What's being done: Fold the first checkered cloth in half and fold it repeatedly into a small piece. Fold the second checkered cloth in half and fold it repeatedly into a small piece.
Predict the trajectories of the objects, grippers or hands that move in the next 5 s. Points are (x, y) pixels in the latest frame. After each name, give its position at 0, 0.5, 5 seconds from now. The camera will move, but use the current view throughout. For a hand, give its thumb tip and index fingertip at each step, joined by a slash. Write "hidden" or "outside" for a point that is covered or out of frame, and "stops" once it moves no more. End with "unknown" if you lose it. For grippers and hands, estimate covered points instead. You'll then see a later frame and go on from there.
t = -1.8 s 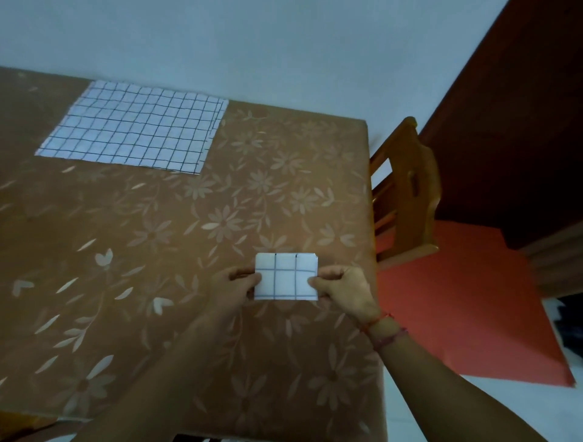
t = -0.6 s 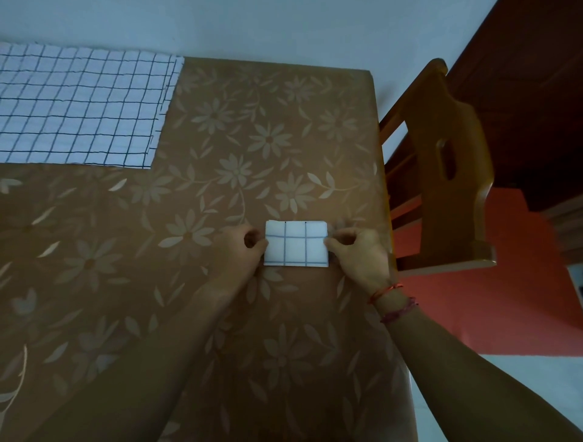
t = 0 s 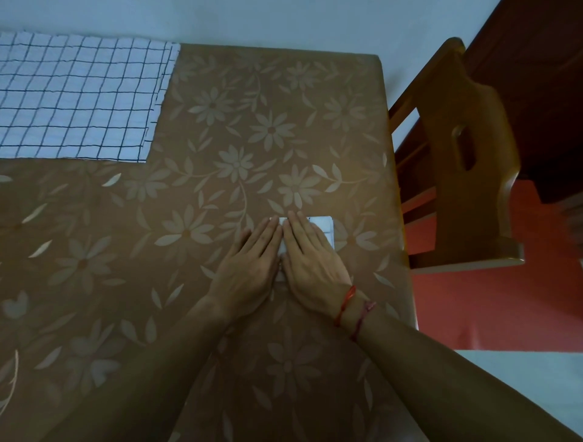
right hand: (287, 252)/(291, 224) (312, 255)/(320, 221) unknown

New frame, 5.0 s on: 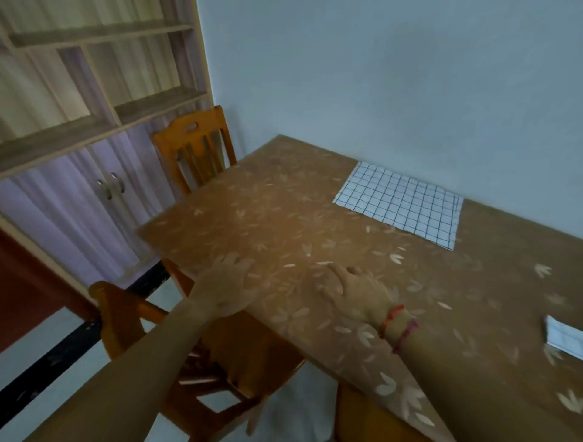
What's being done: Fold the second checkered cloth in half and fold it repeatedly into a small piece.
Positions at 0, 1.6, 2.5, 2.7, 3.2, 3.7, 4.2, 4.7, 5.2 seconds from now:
white checkered cloth: (401, 202) (401, 202) (391, 202) (385, 203) (367, 207) (350, 228) (315, 246) (303, 264) (302, 277)
white checkered cloth: hidden hidden hidden (401, 184) (398, 200) (382, 211) stops
left hand: (269, 279)/(256, 258) (370, 215)/(366, 203) (355, 211)/(354, 209) (348, 212)/(347, 213) (367, 241)/(372, 233) (335, 255)/(336, 258) (264, 271)/(271, 263) (243, 278)/(251, 275) (250, 264)/(252, 261)
right hand: (318, 286)/(326, 263) (406, 229)/(420, 225) (412, 236)/(421, 236) (425, 242)/(422, 241) (381, 249)/(381, 245) (397, 296)/(395, 286) (351, 301)/(356, 302) (371, 369)/(380, 366) (357, 287)/(371, 289)

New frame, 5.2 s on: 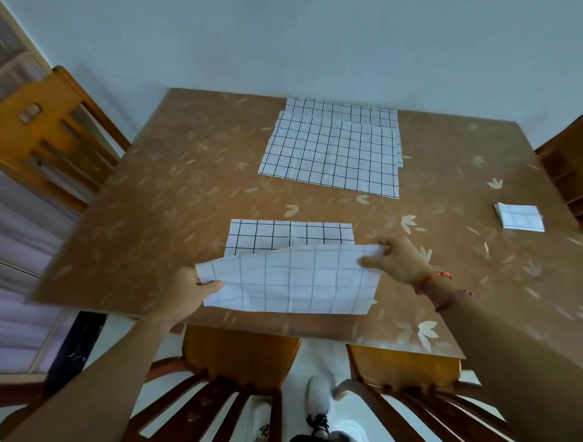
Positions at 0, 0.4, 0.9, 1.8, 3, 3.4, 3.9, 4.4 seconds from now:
white checkered cloth: (290, 272) (289, 263) stops
left hand: (221, 283)/(222, 277) (231, 254)/(228, 254) (235, 259)/(226, 244) (278, 325)/(276, 299) (244, 319)/(233, 295) (246, 317)/(235, 292) (295, 303)/(289, 282) (296, 305)/(294, 284)
right hand: (357, 261)/(368, 254) (359, 290)/(359, 285) (358, 267)/(358, 268) (300, 308)/(305, 286) (320, 330)/(336, 307) (332, 330)/(349, 308) (353, 290)/(357, 282) (364, 272)/(364, 285)

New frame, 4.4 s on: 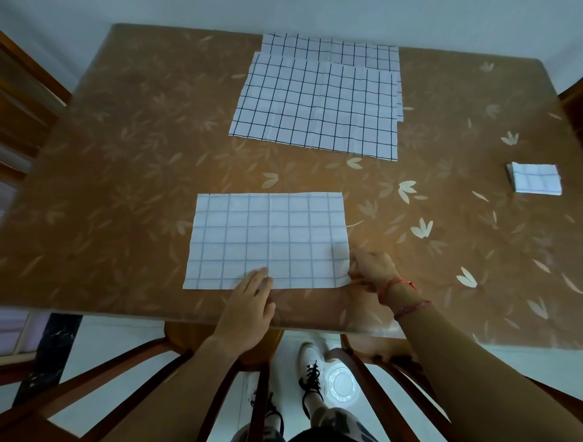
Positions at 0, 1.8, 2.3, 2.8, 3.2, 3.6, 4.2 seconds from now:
white checkered cloth: (269, 241) (298, 264) (290, 281) (290, 252) (287, 247) stops
left hand: (275, 296)/(272, 270) (251, 311)/(281, 282) (231, 316)/(247, 295) (236, 279)/(233, 296) (243, 268)/(240, 264) (249, 282)/(234, 257) (245, 275)/(237, 259)
right hand: (354, 253)/(353, 269) (361, 331)/(364, 317) (341, 333)/(345, 312) (336, 265)/(332, 260) (328, 244)/(333, 233) (336, 264)/(343, 242) (333, 251)/(335, 236)

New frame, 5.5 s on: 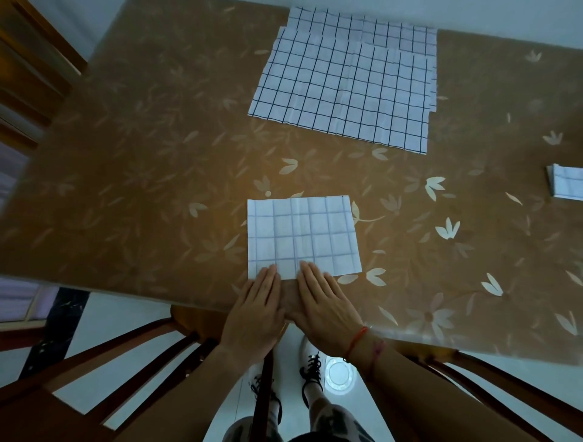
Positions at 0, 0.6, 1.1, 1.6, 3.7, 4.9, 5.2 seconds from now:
white checkered cloth: (302, 237) (302, 237) (302, 237) (302, 237) (313, 282) (310, 253) (310, 253)
left hand: (284, 303)/(275, 276) (273, 307)/(260, 283) (290, 290)/(290, 270) (289, 288)/(291, 264) (274, 302)/(274, 288) (270, 261)/(265, 249) (273, 258)/(274, 236)
right hand: (292, 308)/(304, 274) (332, 301)/(347, 271) (361, 259)/(356, 253) (371, 266)/(369, 272) (343, 327)/(347, 301) (347, 263)/(354, 247) (347, 250)/(355, 238)

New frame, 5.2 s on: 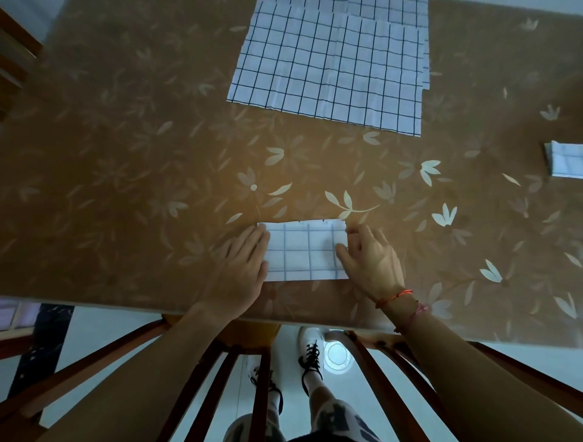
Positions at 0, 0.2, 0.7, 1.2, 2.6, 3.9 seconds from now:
white checkered cloth: (302, 251) (302, 251) (302, 251) (302, 251) (303, 249) (311, 259)
left hand: (262, 258)/(262, 234) (262, 256)/(260, 230) (267, 260)/(259, 233) (267, 262)/(260, 232) (266, 232)/(277, 227) (290, 270)/(286, 264)
right hand: (341, 245)/(349, 231) (304, 248)/(308, 227) (274, 262)/(283, 229) (321, 261)/(336, 226) (319, 226)/(310, 220) (349, 291)/(330, 272)

